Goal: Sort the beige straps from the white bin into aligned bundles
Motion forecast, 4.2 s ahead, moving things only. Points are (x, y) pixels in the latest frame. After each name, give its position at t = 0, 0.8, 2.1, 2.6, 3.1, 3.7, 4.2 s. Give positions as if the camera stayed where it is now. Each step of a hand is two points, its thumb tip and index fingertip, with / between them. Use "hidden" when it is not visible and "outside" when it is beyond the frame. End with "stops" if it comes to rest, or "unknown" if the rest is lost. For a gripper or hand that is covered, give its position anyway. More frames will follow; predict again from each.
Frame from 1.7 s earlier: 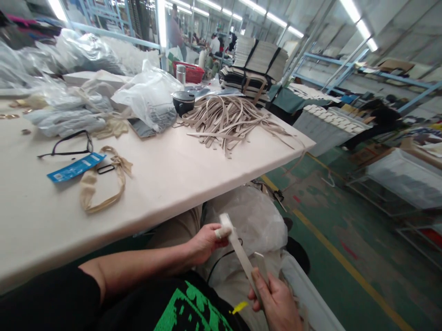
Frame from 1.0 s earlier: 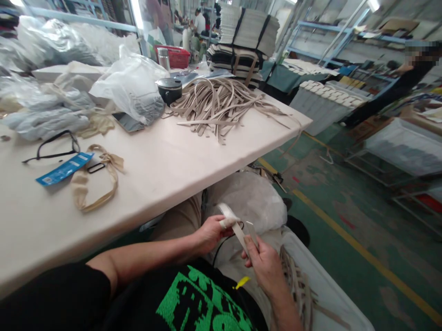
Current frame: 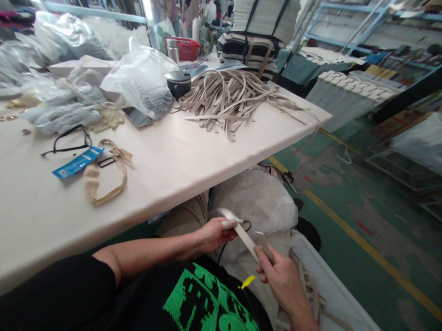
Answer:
beige strap: (247, 241) (249, 246) (260, 263) (258, 263) (250, 259) (231, 233) (231, 222)
metal thread snips: (263, 245) (270, 254) hidden hidden hidden (239, 245) (242, 233)
left hand: (241, 224)/(241, 227) (231, 220)/(232, 228) (220, 207)/(222, 207) (222, 208)/(221, 207) (237, 216)/(233, 217) (235, 212)/(236, 216) (239, 228)/(236, 231)
right hand: (254, 244)/(253, 255) (261, 254)/(264, 269) unknown

